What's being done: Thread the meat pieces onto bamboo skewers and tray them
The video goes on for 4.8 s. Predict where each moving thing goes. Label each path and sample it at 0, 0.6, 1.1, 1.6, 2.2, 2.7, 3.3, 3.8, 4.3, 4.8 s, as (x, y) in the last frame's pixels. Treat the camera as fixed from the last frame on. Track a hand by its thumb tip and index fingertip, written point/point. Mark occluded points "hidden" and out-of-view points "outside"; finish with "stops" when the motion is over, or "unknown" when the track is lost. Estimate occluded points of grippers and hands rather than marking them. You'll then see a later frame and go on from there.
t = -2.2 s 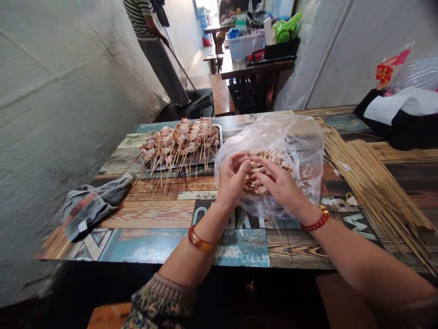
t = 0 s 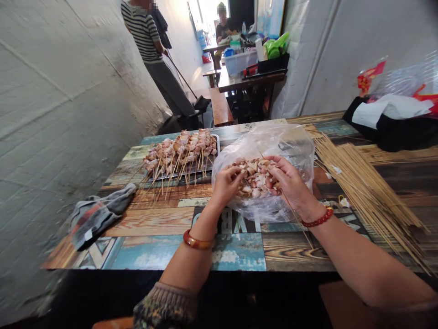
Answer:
bamboo skewer with meat pieces: (285, 197) (281, 198) (284, 200) (283, 199) (283, 197) (270, 196) (268, 196) (268, 195) (269, 195) (265, 195)
raw meat piece: hidden hidden hidden (249, 174) (248, 175) (248, 170) (248, 174) (244, 170) (243, 170) (241, 168)
left hand: (246, 174)/(247, 176) (239, 167)/(240, 166) (246, 184)/(251, 184) (248, 178)/(253, 178) (255, 178)/(255, 181) (250, 173)/(252, 171) (250, 176)/(248, 172) (248, 174)/(247, 168) (244, 170)/(243, 166) (243, 169)/(239, 170)
right hand: (267, 168)/(266, 161) (260, 175)/(257, 165) (261, 173)/(257, 164) (263, 171)/(260, 162) (262, 170)/(259, 161) (255, 179)/(247, 169) (254, 179)/(248, 169) (251, 184)/(246, 175) (254, 179)/(247, 170) (251, 184)/(244, 168)

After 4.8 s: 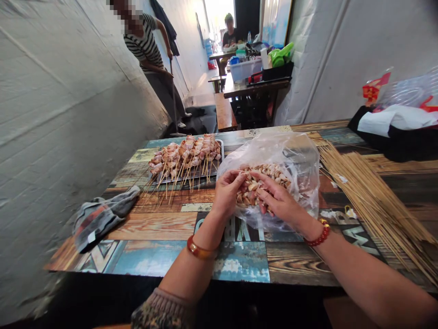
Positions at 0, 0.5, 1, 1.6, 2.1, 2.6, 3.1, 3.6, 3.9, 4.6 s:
left hand: (248, 175)/(244, 176) (250, 176)/(249, 172) (250, 176)/(250, 174) (251, 176)/(249, 171) (252, 176)/(249, 171) (253, 177)/(250, 172) (247, 174)/(249, 170) (250, 174)/(254, 184) (250, 175)/(254, 185) (247, 174)/(255, 175)

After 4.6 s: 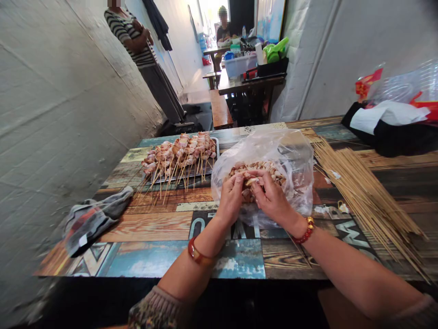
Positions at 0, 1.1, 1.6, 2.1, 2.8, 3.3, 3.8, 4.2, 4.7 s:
left hand: (242, 173)/(250, 174) (250, 178)/(253, 180) (240, 171)/(243, 171) (246, 175)/(248, 173) (246, 175)/(247, 174) (245, 177)/(248, 179) (245, 178)/(249, 179) (248, 179)/(251, 180) (251, 179)/(253, 179)

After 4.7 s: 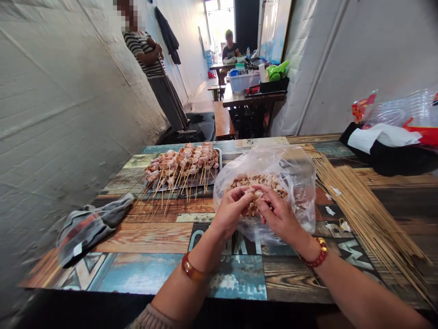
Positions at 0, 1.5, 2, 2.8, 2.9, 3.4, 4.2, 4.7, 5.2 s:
bamboo skewer with meat pieces: (272, 218) (251, 206) (252, 203) (249, 206) (248, 206) (247, 209) stops
left hand: (255, 193)/(257, 192) (243, 186)/(250, 188) (249, 192)/(253, 196) (242, 188)/(247, 189) (236, 184)/(244, 184) (230, 182)/(237, 181) (227, 182)/(233, 181) (230, 184)/(233, 183) (220, 178)/(224, 177)
right hand: (257, 202)/(250, 189) (249, 207)/(245, 212) (250, 207)/(246, 213) (249, 208)/(242, 209) (248, 209)/(241, 210) (248, 210)/(239, 211) (247, 211)/(239, 213) stops

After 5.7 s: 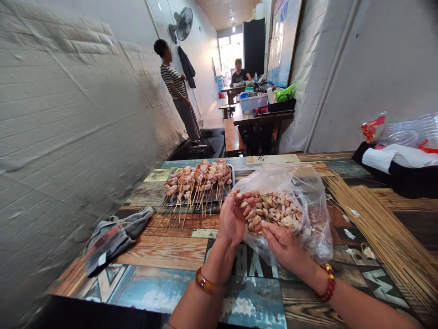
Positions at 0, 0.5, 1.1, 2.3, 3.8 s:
left hand: (236, 193)/(240, 191) (238, 193)/(239, 194) (244, 195)/(242, 197) (247, 195)/(251, 195) (236, 194)/(247, 194)
right hand: (263, 230)/(255, 234) (264, 231)/(255, 236) (264, 231)/(256, 235) (263, 228)/(255, 231) (268, 226)/(264, 226)

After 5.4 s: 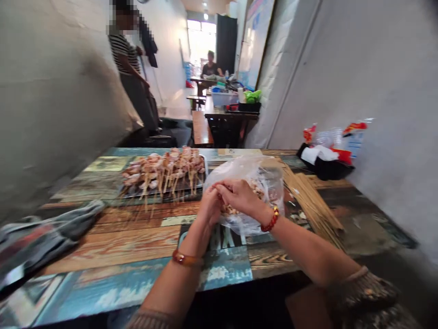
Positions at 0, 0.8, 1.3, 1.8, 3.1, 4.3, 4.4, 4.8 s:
bare bamboo skewer: hidden hidden (310, 196) (299, 211) (283, 219) (275, 219) (275, 223) (285, 233)
right hand: (218, 187)/(213, 190) (294, 192)/(292, 192) (305, 186)/(303, 188) (286, 198)/(277, 195) (265, 196)/(262, 196) (258, 203)/(250, 200) (257, 213)/(250, 214) (268, 218)/(263, 226)

